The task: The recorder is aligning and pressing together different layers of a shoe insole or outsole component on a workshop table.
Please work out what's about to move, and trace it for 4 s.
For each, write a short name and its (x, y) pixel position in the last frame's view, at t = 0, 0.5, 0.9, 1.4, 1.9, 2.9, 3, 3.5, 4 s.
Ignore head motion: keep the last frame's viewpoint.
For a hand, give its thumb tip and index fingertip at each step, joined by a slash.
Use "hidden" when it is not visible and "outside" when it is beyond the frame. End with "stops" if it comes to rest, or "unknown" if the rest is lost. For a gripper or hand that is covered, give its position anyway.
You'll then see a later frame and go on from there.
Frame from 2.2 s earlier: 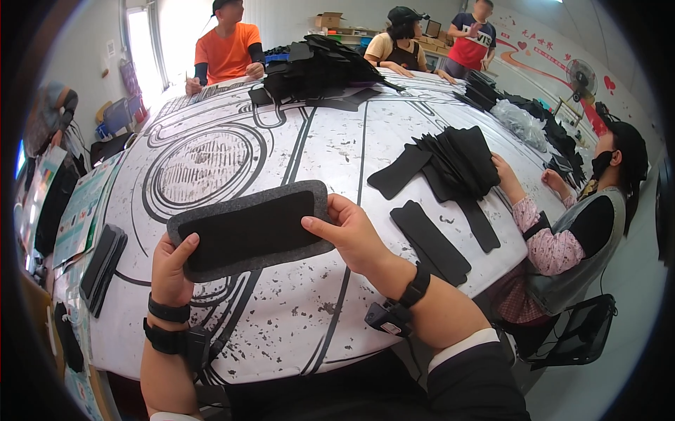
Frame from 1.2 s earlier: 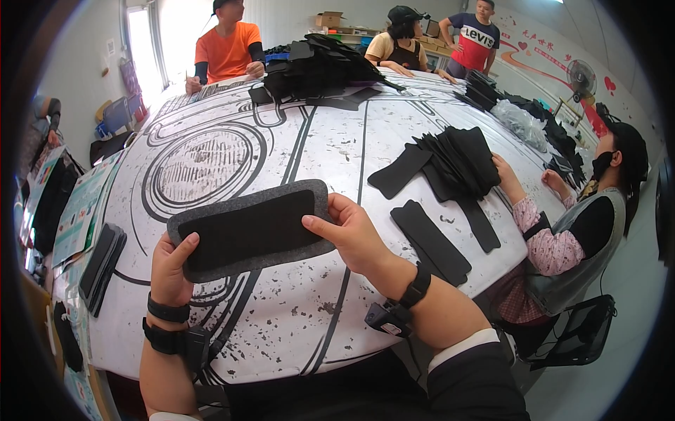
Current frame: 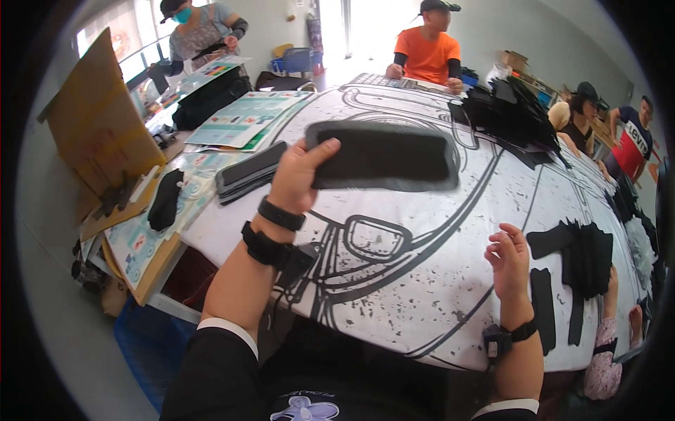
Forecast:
black insole pad with grey border: (382, 157) (260, 128) (239, 157) (271, 159) (268, 160) (258, 162) stops
left hand: (333, 141)/(336, 136) (227, 125)/(225, 128) (216, 156)/(214, 156) (256, 173)/(258, 138) (251, 175)/(258, 143) (293, 83)/(303, 82) (328, 79)/(338, 80) (433, 132)/(435, 126) (446, 141)/(450, 134)
right hand: (502, 235)/(502, 226) (502, 234)/(498, 228) (491, 231)/(488, 226) (492, 232)/(488, 226) (490, 232)/(486, 226) (480, 235)/(477, 229) (460, 246)/(463, 233) (387, 254)/(403, 219) (388, 263)/(408, 234)

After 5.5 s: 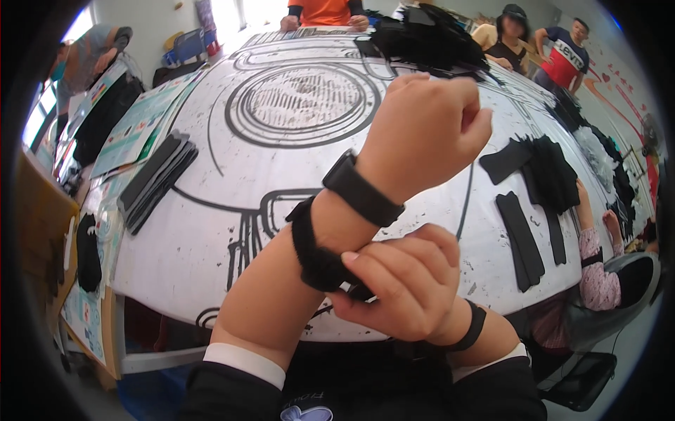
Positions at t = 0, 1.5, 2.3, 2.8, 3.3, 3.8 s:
left hand: (488, 111)/(462, 119) (439, 142)/(434, 148) (421, 161)/(424, 164) (412, 155)/(414, 159) (420, 156)/(422, 163) (420, 141)/(416, 145)
right hand: (354, 275)/(358, 254) (334, 265)/(356, 215) (354, 245)/(357, 236) (344, 244)/(344, 242) (323, 252)/(325, 248) (333, 254)/(330, 240)

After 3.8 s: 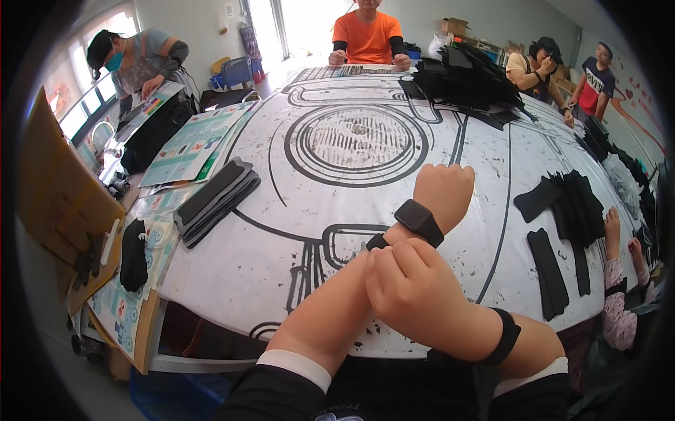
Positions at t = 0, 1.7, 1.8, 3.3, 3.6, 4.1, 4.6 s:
left hand: (461, 185)/(458, 188) (418, 94)/(408, 112) (417, 95)/(408, 112) (441, 101)/(430, 117) (445, 99)/(437, 115) (406, 76)/(411, 96) (417, 81)/(420, 101)
right hand: (389, 280)/(387, 268) (396, 272)/(404, 234) (396, 272)/(404, 234) (383, 283)/(379, 246) (388, 277)/(382, 250) stops

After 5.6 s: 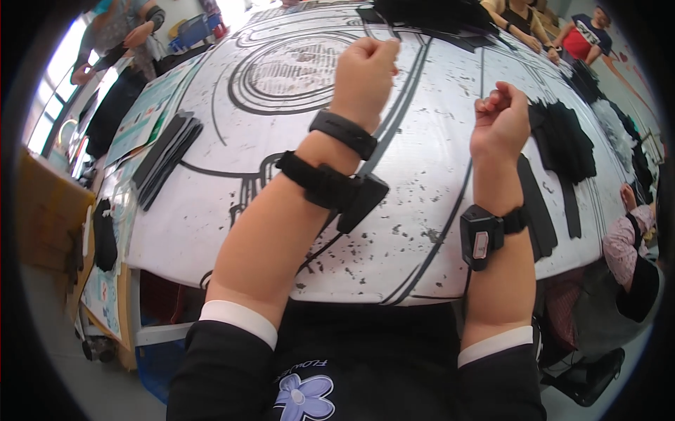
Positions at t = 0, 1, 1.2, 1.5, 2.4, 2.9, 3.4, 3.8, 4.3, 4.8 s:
left hand: (395, 41)/(392, 58) (389, 43)/(385, 58) (380, 79)/(373, 91) (368, 95)/(364, 106) (326, 73)/(324, 85) (306, 43)/(305, 58) (356, 65)/(341, 76) (297, 43)/(295, 55) (282, 54)/(287, 68) (284, 56)/(290, 72)
right hand: (508, 86)/(499, 85) (461, 87)/(456, 92) (434, 95)/(429, 103) (437, 99)/(431, 107) (357, 149)/(364, 136) (289, 192)/(286, 179) (295, 188)/(292, 181) (292, 192)/(298, 173) (301, 178)/(306, 181) (300, 176)/(304, 184)

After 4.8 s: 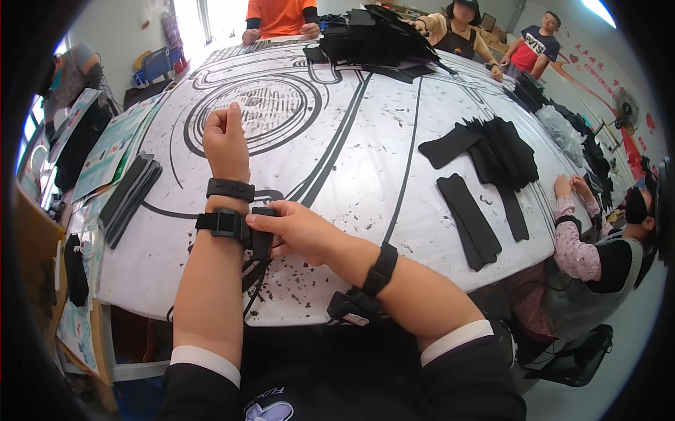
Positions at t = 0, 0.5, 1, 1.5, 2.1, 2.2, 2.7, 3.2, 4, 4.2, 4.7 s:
left hand: (233, 105)/(238, 120) (242, 102)/(244, 120) (244, 98)/(244, 117) (317, 133)/(320, 149) (409, 223)/(404, 220) (406, 222)/(403, 219) (369, 170)/(373, 181) (273, 122)/(283, 133) (253, 124)/(263, 130) stops
right hand: (248, 215)/(253, 222) (249, 211)/(251, 227) (247, 211)/(245, 222) (416, 117)/(413, 120) (423, 116)/(419, 120) (419, 112)/(416, 117) (391, 116)/(386, 123) (298, 174)/(302, 162) (259, 220)/(265, 192) stops

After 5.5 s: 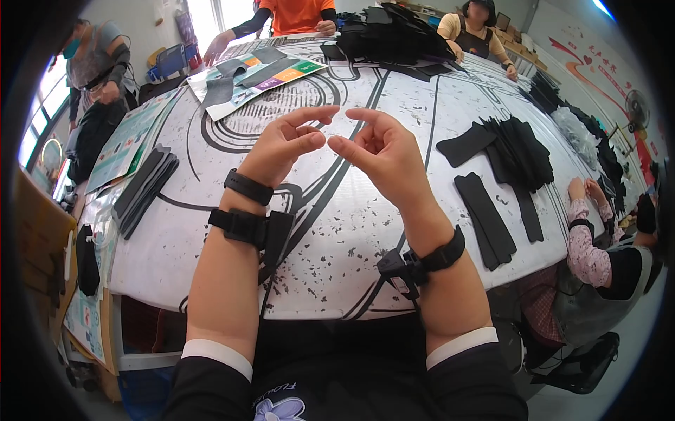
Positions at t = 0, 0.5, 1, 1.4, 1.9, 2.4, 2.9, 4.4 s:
left hand: (325, 139)/(334, 112) (327, 143)/(337, 117) (416, 186)/(409, 149) (423, 204)/(409, 172) (426, 210)/(412, 184) (425, 210)/(412, 183) (331, 126)/(324, 113) (308, 135)/(305, 139)
right hand: (333, 143)/(346, 121) (333, 143)/(344, 124) (393, 122)/(395, 131) (397, 123)/(403, 131) (399, 119)/(412, 128) (398, 121)/(410, 130) (368, 119)/(374, 111) (283, 202)/(288, 168)

